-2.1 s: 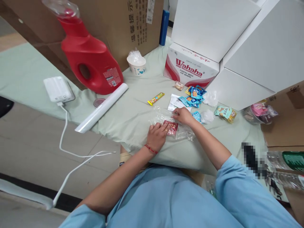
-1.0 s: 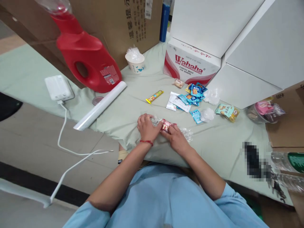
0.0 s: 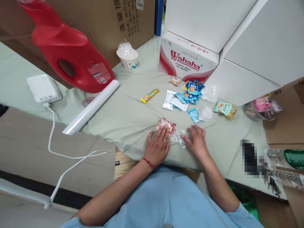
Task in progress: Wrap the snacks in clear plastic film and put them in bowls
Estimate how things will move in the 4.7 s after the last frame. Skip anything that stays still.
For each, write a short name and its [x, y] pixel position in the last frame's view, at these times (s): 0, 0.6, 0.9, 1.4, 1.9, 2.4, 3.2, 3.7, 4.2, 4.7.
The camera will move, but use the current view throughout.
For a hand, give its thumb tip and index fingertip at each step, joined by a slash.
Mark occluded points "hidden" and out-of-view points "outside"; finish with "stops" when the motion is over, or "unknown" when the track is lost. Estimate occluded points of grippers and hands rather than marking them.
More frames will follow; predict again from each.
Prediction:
red snack packet in clear film: [166, 127] [159, 132] [162, 133] [170, 135] [194, 141] [206, 130] [220, 117] stops
white paper bowl with blue print: hidden hidden hidden hidden [134, 52] [134, 52] [134, 52] [134, 52] [143, 57] [153, 120]
small wad of clear film: hidden hidden hidden hidden [147, 56] [147, 56] [147, 56] [142, 59] [147, 67] [160, 133]
left hand: [169, 142]/[171, 129] [168, 144]/[169, 136] [154, 155]/[160, 148] [154, 141]/[156, 133] [171, 140]/[171, 136] [141, 126]/[139, 119] [139, 129]/[139, 118] [140, 131]/[138, 116] [140, 130]/[139, 118] [150, 121]/[141, 113]
right hand: [185, 136]/[187, 130] [157, 118]/[158, 117] [147, 126]/[156, 122] [179, 130]/[177, 127] [202, 138]/[200, 135] unknown

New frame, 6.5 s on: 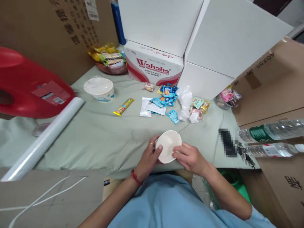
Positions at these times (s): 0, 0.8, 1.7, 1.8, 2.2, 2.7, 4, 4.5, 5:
white paper bowl with blue print: [100, 90] [100, 90] [103, 89] [105, 90] [154, 131] [151, 139] [161, 146] [171, 145] hidden
large wad of clear film: [98, 85] [98, 85] [101, 86] [104, 87] [154, 130] [151, 138] [185, 99] [189, 96] [189, 96]
left hand: [160, 143]/[158, 135] [123, 156]/[121, 153] [111, 96]/[108, 95] [111, 99]/[112, 98] [150, 143]/[156, 142] [138, 149]/[146, 137] [145, 153]/[154, 150] [158, 154]/[165, 154] [151, 153]/[153, 150]

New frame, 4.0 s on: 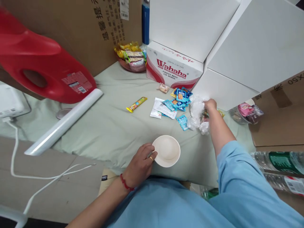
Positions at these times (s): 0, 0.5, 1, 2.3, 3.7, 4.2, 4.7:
white paper bowl with blue print: [166, 151] [176, 154] hidden hidden hidden hidden hidden
pink translucent plastic bowl: [133, 65] [133, 65] [133, 65] [131, 68] hidden hidden [177, 149]
bunch of assorted snack packets: [131, 54] [131, 54] [131, 54] [129, 59] [168, 97] stops
clear bowl of pink-wrapped snacks: [246, 113] [246, 113] [246, 113] [246, 113] [246, 113] [248, 105] [254, 101]
left hand: [150, 155]/[159, 155] [162, 160]/[170, 162] [155, 156]/[157, 154] [134, 76]/[135, 74] unknown
right hand: [205, 98]/[207, 102] [198, 163]/[194, 152] unknown

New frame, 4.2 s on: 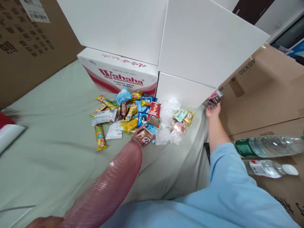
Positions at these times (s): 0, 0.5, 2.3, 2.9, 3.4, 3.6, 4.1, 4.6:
small wad of clear film: [176, 137] [176, 137] [147, 159] [167, 163] stops
pink translucent plastic bowl: hidden [121, 191] [57, 163] stops
sheet of clear plastic film: [162, 136] [162, 136] [149, 163] [143, 161] [141, 150] [139, 151] [139, 162] [140, 166]
right hand: [219, 104]/[212, 103] [196, 127]/[194, 126] [155, 162]/[157, 164] [150, 166]/[152, 156] [153, 150]/[154, 147] [146, 148]/[146, 147] [148, 167]/[152, 165] [153, 169]/[156, 167]

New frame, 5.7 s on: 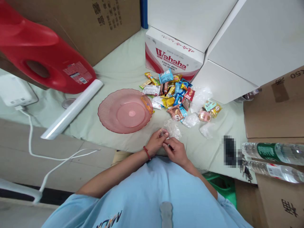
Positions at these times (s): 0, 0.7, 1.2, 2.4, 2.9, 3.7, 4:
sheet of clear plastic film: [172, 130] [169, 137] [175, 135] [167, 149] [166, 147] [170, 142] [169, 140]
left hand: [171, 133]/[168, 135] [160, 127]/[161, 134] [165, 132]/[166, 130] [149, 146]/[147, 132] [156, 139]/[157, 140] [150, 125]/[155, 136] [153, 137]/[148, 131]
right hand: [164, 144]/[163, 145] [182, 135]/[183, 135] [204, 134]/[204, 134] [176, 160]/[177, 145] [177, 143]/[174, 143] [193, 136]/[191, 139] [190, 143]/[187, 139]

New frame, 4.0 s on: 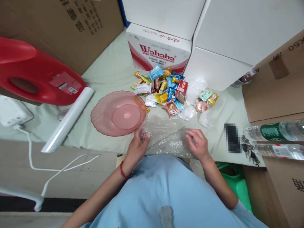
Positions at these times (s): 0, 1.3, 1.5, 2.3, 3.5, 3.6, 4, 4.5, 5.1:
pink translucent plastic bowl: [119, 113] [119, 113] [119, 113] [119, 113] [119, 113] [119, 113] [119, 113] [119, 113] [103, 113]
sheet of clear plastic film: [166, 136] [171, 136] [171, 136] [167, 136] [167, 127] [166, 127] [167, 127] [165, 128] [163, 132]
brown snack packet: [171, 108] [173, 109] [192, 102] [164, 133] [166, 130] [166, 130] [166, 130] [165, 129] [162, 133]
left hand: [150, 135]/[145, 130] [158, 137]/[159, 126] [158, 138]/[159, 127] [156, 135]/[157, 124] [152, 129]/[150, 127] [150, 124]/[150, 129] [149, 130]/[149, 125] [155, 123]/[149, 117] [144, 126]/[148, 129]
right hand: [188, 136]/[185, 132] [174, 110]/[177, 111] [189, 105]/[195, 102] [168, 137]/[167, 137] [183, 126]/[184, 129] [184, 127]/[185, 129] [169, 115]/[172, 112] [168, 123]/[163, 122] [170, 138]/[160, 135]

